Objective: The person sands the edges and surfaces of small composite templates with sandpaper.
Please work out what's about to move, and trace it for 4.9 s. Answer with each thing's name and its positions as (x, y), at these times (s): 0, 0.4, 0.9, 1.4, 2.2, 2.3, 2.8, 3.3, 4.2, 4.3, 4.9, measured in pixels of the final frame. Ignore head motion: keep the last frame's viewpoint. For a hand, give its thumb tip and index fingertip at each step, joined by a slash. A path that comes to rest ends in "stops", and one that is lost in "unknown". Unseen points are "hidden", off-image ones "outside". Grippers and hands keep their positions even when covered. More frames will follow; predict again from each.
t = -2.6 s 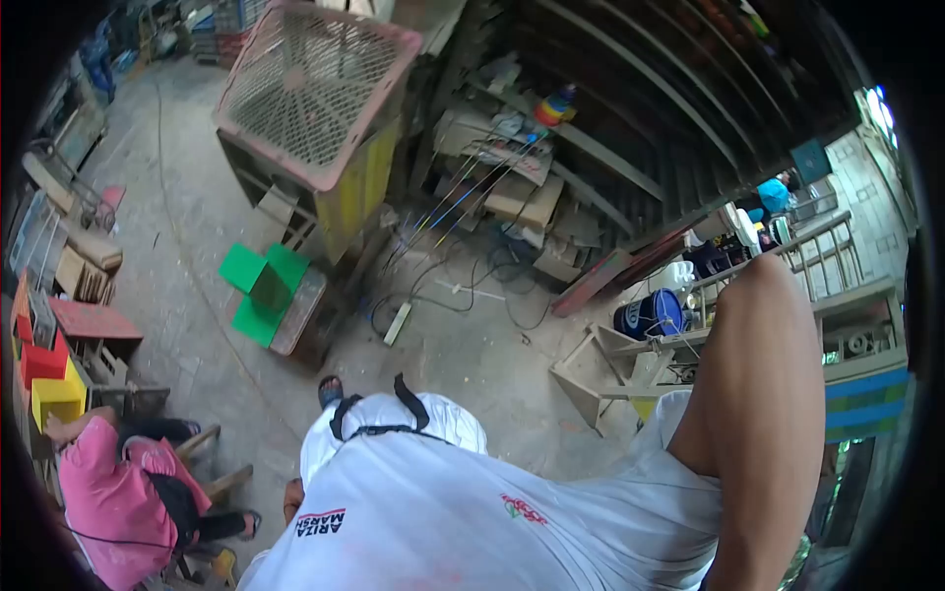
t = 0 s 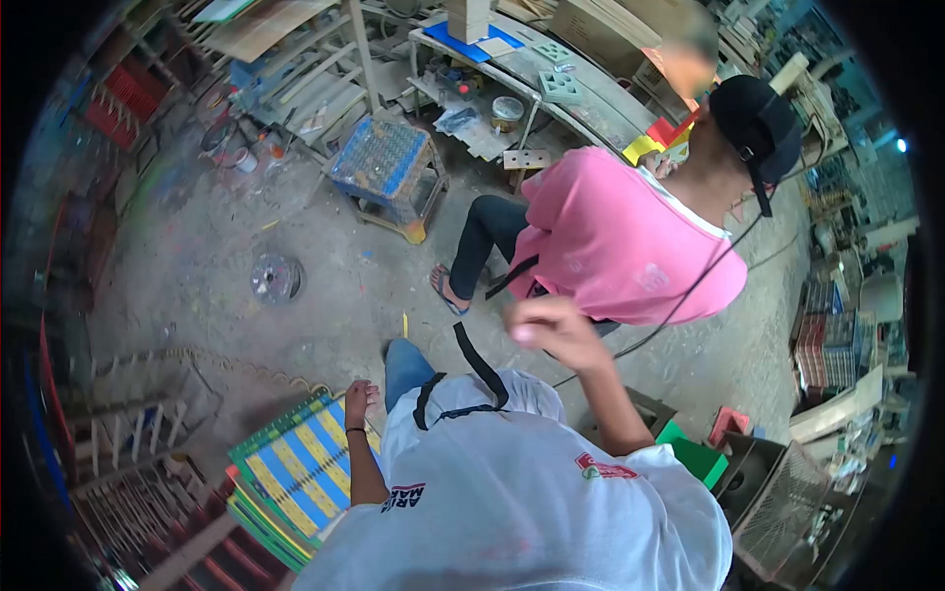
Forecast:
blue woven plastic stool: (384, 165) (384, 165) (384, 165) (384, 165) (389, 159) (396, 155) (421, 134) (432, 126) stops
small crumpled glue tube: hidden (561, 64) (561, 64) (561, 64) (561, 64) (561, 64) (561, 64) (561, 64) (566, 62) (572, 69) (523, 89)
left hand: (362, 380)/(371, 382) (289, 306)/(293, 313) (277, 175)/(282, 183) (348, 136)/(343, 142) (374, 128)/(366, 139) (376, 129)/(367, 137) (409, 112)/(403, 114) (417, 107)/(410, 111) (430, 115)/(422, 121) stops
right hand: (508, 331)/(529, 343) (441, 267)/(438, 272) (410, 226)/(404, 230) (448, 156)/(443, 158) (418, 138)/(433, 155) (421, 139)/(435, 155) (446, 128)/(457, 133) (443, 117)/(446, 127) (546, 57)/(554, 56) (555, 65)/(563, 68) (559, 61)/(562, 63)

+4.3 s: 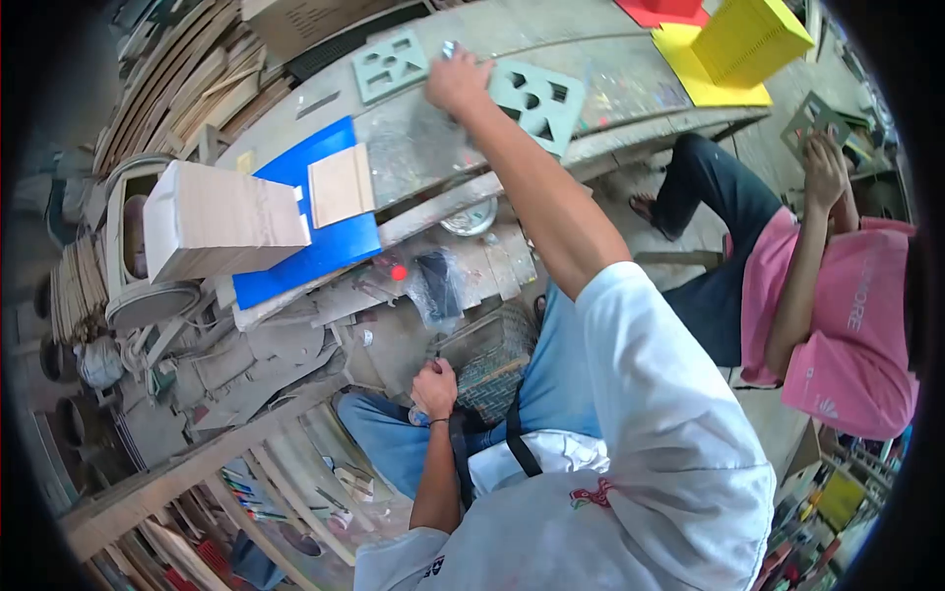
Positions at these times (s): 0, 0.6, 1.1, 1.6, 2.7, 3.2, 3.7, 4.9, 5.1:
small crumpled glue tube: (449, 52) (468, 175) (483, 287) (434, 111) stops
folded reddish-brown sandpaper: hidden hidden hidden hidden hidden (592, 239) (556, 313) (490, 365) (501, 374)
left hand: (438, 357)/(440, 370) (438, 358)/(437, 368) (439, 362)/(437, 371) (437, 362)/(437, 373) (437, 361)/(433, 370) (441, 360)/(438, 370) (438, 360)/(436, 371) (472, 366)/(477, 350) (483, 378)/(485, 355)
right hand: (434, 79)/(440, 67) (440, 68)/(447, 65) (505, 299)/(497, 286) (446, 159)/(445, 135) (551, 152)/(552, 139) (578, 253)/(586, 228) (549, 298)/(550, 303) (494, 385)/(489, 368) (509, 395)/(495, 380)

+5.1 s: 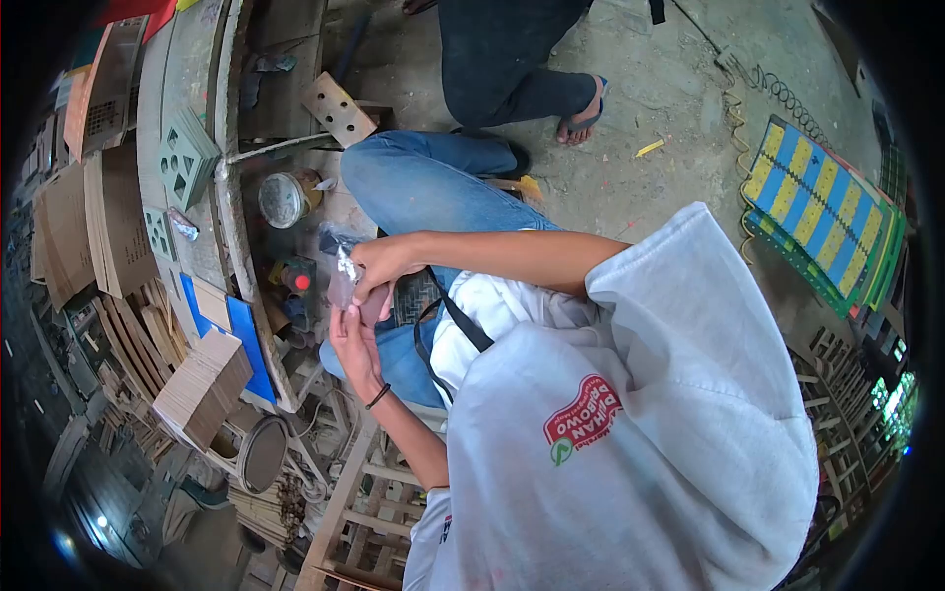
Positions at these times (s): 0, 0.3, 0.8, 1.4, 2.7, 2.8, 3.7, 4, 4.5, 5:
folded reddish-brown sandpaper: (356, 288) (355, 286) (324, 166) (333, 147) (334, 134) (336, 134) (336, 129) (337, 126) stops
left hand: (350, 305)/(342, 285) (363, 300)/(344, 277) (340, 282)/(336, 267) (284, 97)/(286, 87) (292, 85)/(294, 91) (292, 86)/(294, 92) (287, 93)/(289, 100) (288, 92)/(289, 100) (289, 93)/(291, 100) (286, 83)/(289, 89)
right hand: (361, 302)/(350, 300) (366, 294)/(357, 293) (338, 172)/(322, 169) (347, 146)/(333, 144) (348, 137)/(339, 130) (352, 138)/(338, 129) (349, 133)/(339, 127) (348, 130)/(339, 124) (347, 133)/(339, 127) (347, 129)/(347, 123)

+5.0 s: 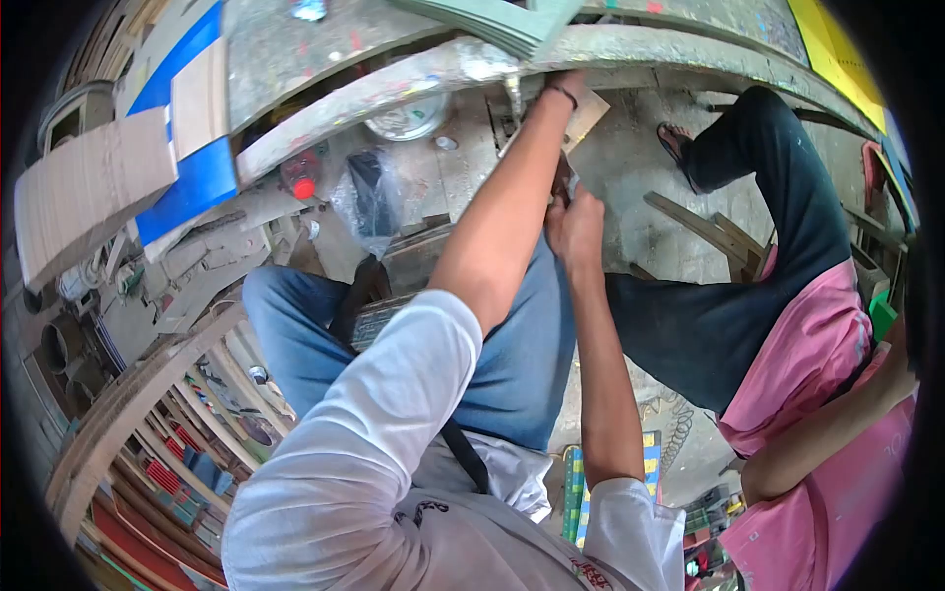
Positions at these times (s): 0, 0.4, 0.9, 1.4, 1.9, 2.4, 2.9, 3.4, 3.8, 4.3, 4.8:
folded reddish-brown sandpaper: (564, 180) (551, 182) (386, 309) (405, 318) (410, 343) (430, 341) (424, 385) (506, 232) (500, 202) (503, 198) (492, 216)
green template with shape cutouts: (487, 12) (487, 12) (487, 12) (487, 12) (487, 12) (487, 12) (487, 12) (487, 12) outside outside (284, 324)
left hand: (589, 48)/(575, 45) (469, 293)/(476, 283) (355, 346)/(351, 308) (381, 327)/(375, 291) (386, 359)/(381, 306) (404, 354)/(407, 314) (402, 381)/(402, 360) (398, 266)/(403, 257) (576, 47)/outside outside (244, 452)/(231, 432)
right hand: (557, 198)/(560, 186) (549, 192)/(557, 186) (399, 303)/(402, 285) (399, 320)/(397, 291) (402, 353)/(396, 319) (441, 345)/(434, 330) (414, 385)/(403, 358) (519, 259)/(490, 221) (500, 231)/(490, 196) (501, 226)/(493, 195) (512, 242)/(482, 208)

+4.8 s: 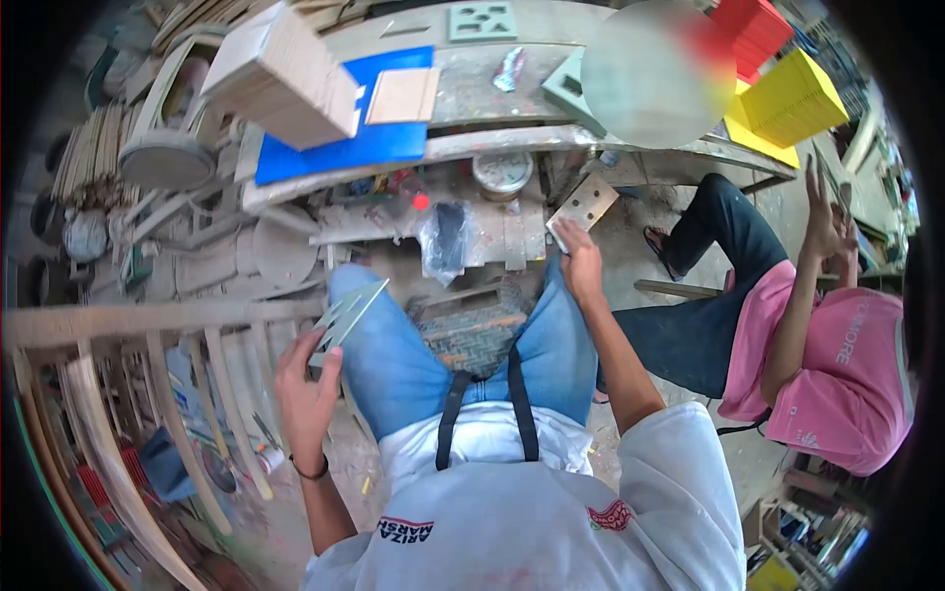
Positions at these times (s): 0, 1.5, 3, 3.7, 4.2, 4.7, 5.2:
folded reddish-brown sandpaper: (560, 233) (389, 345) (384, 357) (414, 309) (367, 327) (340, 344) (333, 341)
green template with shape cutouts: (345, 318) (363, 371) (349, 381) (349, 357) (331, 351) (319, 345) (311, 348)
left hand: (334, 349)/(319, 333) (363, 378)/(365, 349) (356, 379)/(358, 354) (345, 368)/(352, 345) (331, 354)/(329, 332) (325, 350)/(325, 336) (322, 341)/(324, 344)
right hand: (568, 254)/(555, 226) (404, 360)/(363, 351) (395, 375)/(357, 365) (425, 324)/(394, 306) (377, 343)/(342, 323) (352, 364)/(314, 350) (347, 357)/(307, 338)

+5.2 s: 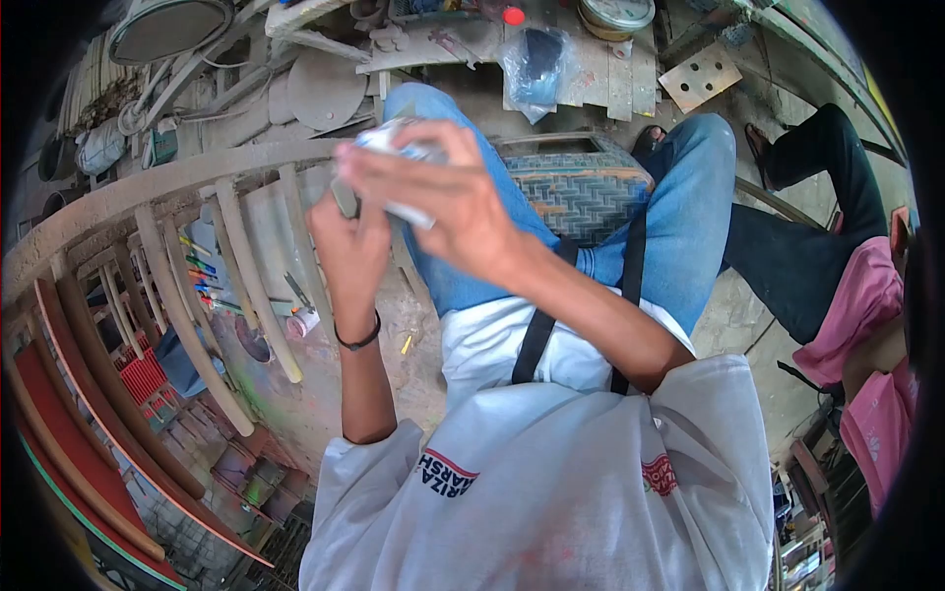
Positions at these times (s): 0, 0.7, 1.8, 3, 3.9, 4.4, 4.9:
folded reddish-brown sandpaper: (391, 170) (408, 130) (422, 127) (454, 110) (391, 156) (458, 108) (434, 182)
green template with shape cutouts: (354, 185) (376, 181) (373, 181) (373, 177) (354, 186) (386, 178) (376, 212)
left hand: (372, 171)/(374, 178) (368, 167)/(370, 173) (362, 164)/(362, 134) (365, 161)/(372, 159) (365, 174)/(371, 163) (374, 176)/(375, 182) (397, 200)/(393, 183)
right hand: (411, 195)/(347, 164) (417, 165)/(360, 140) (429, 154)/(383, 123) (465, 138)/(423, 100) (397, 184)/(347, 162) (461, 135)/(418, 102) (468, 191)/(400, 177)

